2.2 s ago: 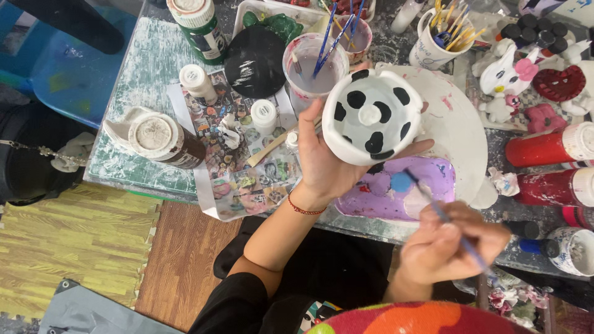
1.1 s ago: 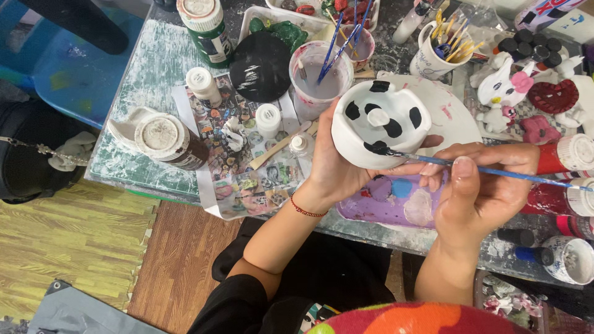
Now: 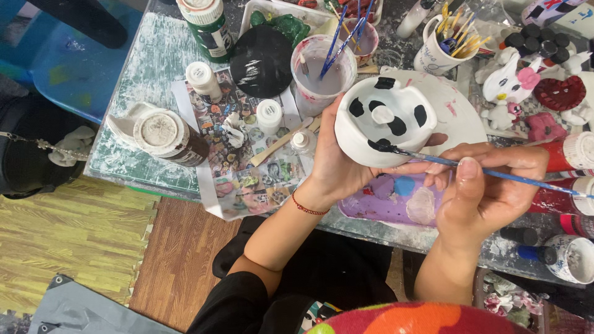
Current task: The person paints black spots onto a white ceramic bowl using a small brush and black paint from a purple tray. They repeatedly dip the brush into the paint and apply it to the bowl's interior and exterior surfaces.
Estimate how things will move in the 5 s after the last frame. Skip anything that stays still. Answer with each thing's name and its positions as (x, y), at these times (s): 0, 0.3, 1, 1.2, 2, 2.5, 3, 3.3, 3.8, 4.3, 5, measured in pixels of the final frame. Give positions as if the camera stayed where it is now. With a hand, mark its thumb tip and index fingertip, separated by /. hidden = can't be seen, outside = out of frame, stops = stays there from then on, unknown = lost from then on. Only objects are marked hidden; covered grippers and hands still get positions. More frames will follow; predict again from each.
white ceramic bowl with black spots: (384, 122) (384, 121) (380, 120) (380, 120) (353, 108) (381, 116) (386, 121) (386, 119) (380, 117) (375, 115) (372, 115)
blue-handled paintbrush: (492, 173) (492, 170) (482, 198) (482, 198) (474, 202) (442, 230) (440, 225) (448, 226) (419, 231) (418, 232) (420, 226)
left hand: (341, 87)/(414, 86) (340, 88)/(412, 83) (338, 88)/(412, 95) (337, 89)/(411, 95) (311, 128)/(299, 74) (336, 130)/(352, 76) (344, 132)/(357, 74) (346, 132)/(359, 75) (339, 136)/(347, 82) (335, 128)/(349, 80) (333, 130)/(343, 79)
right hand: (470, 161)/(489, 161) (478, 163)/(493, 162) (445, 179)/(475, 177) (445, 178)/(475, 176) (493, 212)/(480, 204) (443, 231)/(460, 225) (438, 224)/(457, 221) (446, 223)/(463, 224) (409, 226)/(427, 222) (411, 224)/(427, 223) (414, 215)/(431, 216)

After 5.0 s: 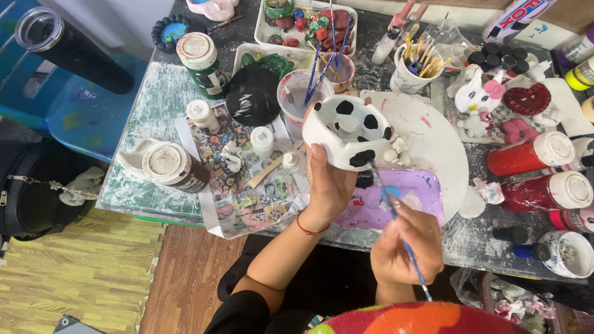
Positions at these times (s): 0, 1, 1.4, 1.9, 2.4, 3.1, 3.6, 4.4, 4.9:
blue-handled paintbrush: (401, 230) (390, 232) (406, 230) (416, 231) (412, 208) (421, 220) (391, 227) (391, 233) (388, 232)
left hand: (313, 148)/(320, 104) (314, 145)/(319, 103) (313, 145)/(322, 101) (314, 145)/(322, 103) (310, 141)/(340, 104) (310, 140)/(345, 103) (308, 137)/(345, 104) (311, 136)/(336, 103) (311, 137)/(328, 98)
right hand: (394, 220)/(409, 220) (383, 222)/(399, 223) (399, 219)/(417, 223) (416, 222)/(429, 221) (415, 209)/(425, 211) (421, 218)/(435, 215) (383, 214)/(402, 218) (383, 223)/(401, 223) (378, 219)/(392, 220)

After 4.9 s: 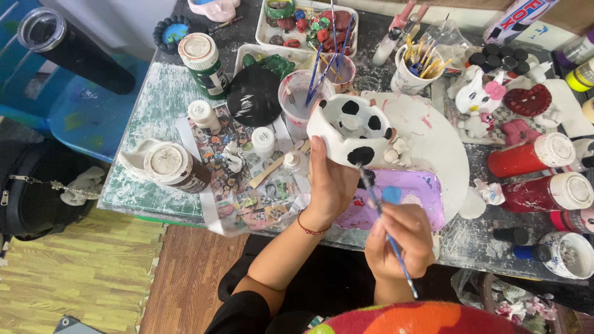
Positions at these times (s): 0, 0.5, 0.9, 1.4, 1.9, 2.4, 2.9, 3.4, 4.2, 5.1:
white ceramic bowl with black spots: (349, 130) (346, 137) (355, 142) (346, 139) (353, 141) (357, 147) (362, 166) (368, 152) (354, 149) (390, 172)
blue-handled paintbrush: (388, 232) (436, 217) (428, 237) (398, 238) (404, 228) (425, 246) (449, 235) (459, 245) (483, 244) (450, 216)
left hand: (311, 137)/(328, 99) (290, 123)/(359, 97) (307, 115)/(377, 104) (297, 120)/(367, 99) (312, 118)/(371, 103) (308, 116)/(361, 91) (304, 167)/(334, 93) (312, 122)/(370, 87) (327, 171)/(313, 125) (362, 220)/(316, 134)
right hand: (378, 219)/(392, 220) (456, 227)/(446, 228) (436, 235)/(445, 232) (402, 249)/(417, 251) (403, 235)/(422, 239) (446, 285)/(446, 260) (464, 250)/(457, 235) (462, 245)/(466, 245) (512, 267)/(489, 252) (380, 210)/(450, 192)

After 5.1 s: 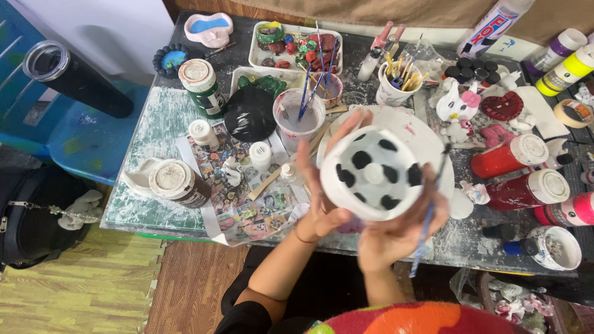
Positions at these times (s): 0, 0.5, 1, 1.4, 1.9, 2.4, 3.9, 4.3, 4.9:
white ceramic bowl with black spots: (372, 173) (384, 162) (354, 136) (356, 135) (356, 131) (361, 132) (363, 129) (368, 132) (375, 134)
blue-handled paintbrush: (430, 212) (460, 192) (410, 243) (399, 229) (394, 224) (399, 216) (406, 223) stops
left hand: (348, 217)/(302, 141) (383, 213)/(321, 114) (373, 176)/(311, 111) (372, 175)/(320, 113) (366, 173)/(316, 111) (362, 175)/(327, 111) (322, 165)/(325, 102) (330, 179)/(333, 106) (330, 170)/(344, 110)
right hand: (366, 210)/(428, 190) (394, 201)/(464, 169) (413, 245)/(425, 237) (394, 221)/(414, 225) (388, 213)/(408, 218) (389, 205)/(407, 208) (399, 214)/(417, 215) (404, 209)/(423, 211) (403, 213)/(421, 218)

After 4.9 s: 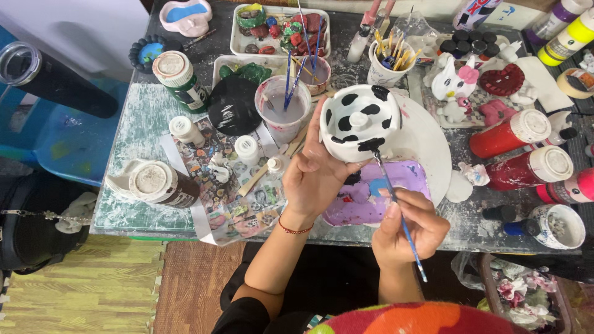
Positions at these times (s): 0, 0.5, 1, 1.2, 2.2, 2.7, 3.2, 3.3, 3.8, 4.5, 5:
white ceramic bowl with black spots: (360, 122) (351, 121) (356, 123) (355, 123) (362, 125) (372, 137) (369, 134) (369, 134) (365, 133) (363, 130) (357, 127)
blue-handled paintbrush: (401, 213) (441, 226) (422, 225) (421, 222) (413, 210) (418, 204) (404, 217) stops
left hand: (313, 164)/(327, 97) (307, 166)/(308, 99) (310, 167)/(313, 101) (309, 167)/(312, 101) (305, 145)/(332, 99) (309, 144)/(349, 109) (308, 143)/(346, 108) (309, 143)/(345, 108) (307, 143)/(339, 107) (305, 145)/(335, 105) (303, 144)/(328, 102)
right hand: (394, 204)/(413, 208) (435, 210)/(447, 208) (415, 213)/(436, 214) (415, 213)/(435, 215) (412, 206)/(428, 204) (412, 200)/(426, 196) (392, 209)/(410, 207) (392, 209)/(409, 209) (390, 207)/(408, 209) (392, 214)/(412, 212) (393, 214)/(413, 214)

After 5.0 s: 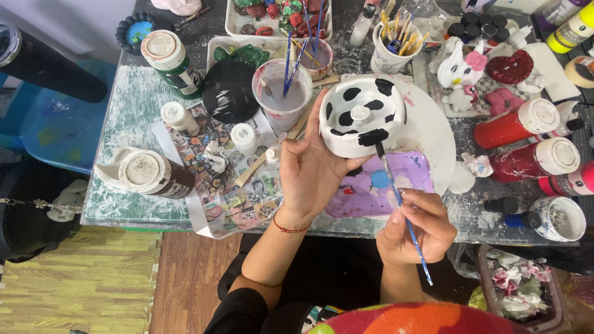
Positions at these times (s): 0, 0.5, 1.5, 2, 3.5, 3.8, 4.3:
white ceramic bowl with black spots: (362, 117) (358, 115) (344, 108) (324, 105) (176, 118) (170, 121) (181, 120)
blue-handled paintbrush: (405, 213) (402, 210) (457, 203) (383, 187) (380, 152) (305, 145) hidden
small clear spray bottle with white nozzle: (275, 158) (275, 158) (275, 158) (275, 158) (275, 158) (275, 158) (311, 173)
left hand: (304, 136)/(331, 90) (301, 136)/(326, 88) (283, 134)/(295, 82) (262, 130)/(307, 89) (132, 186)/(152, 114) (124, 193)/(145, 122) (142, 182)/(160, 116)
right hand: (397, 209)/(418, 210) (396, 205)/(416, 204) (453, 204)/(462, 203) (371, 180)/(376, 175) (332, 166)/(347, 148) (268, 188)/(276, 147) (315, 196)/(308, 145)

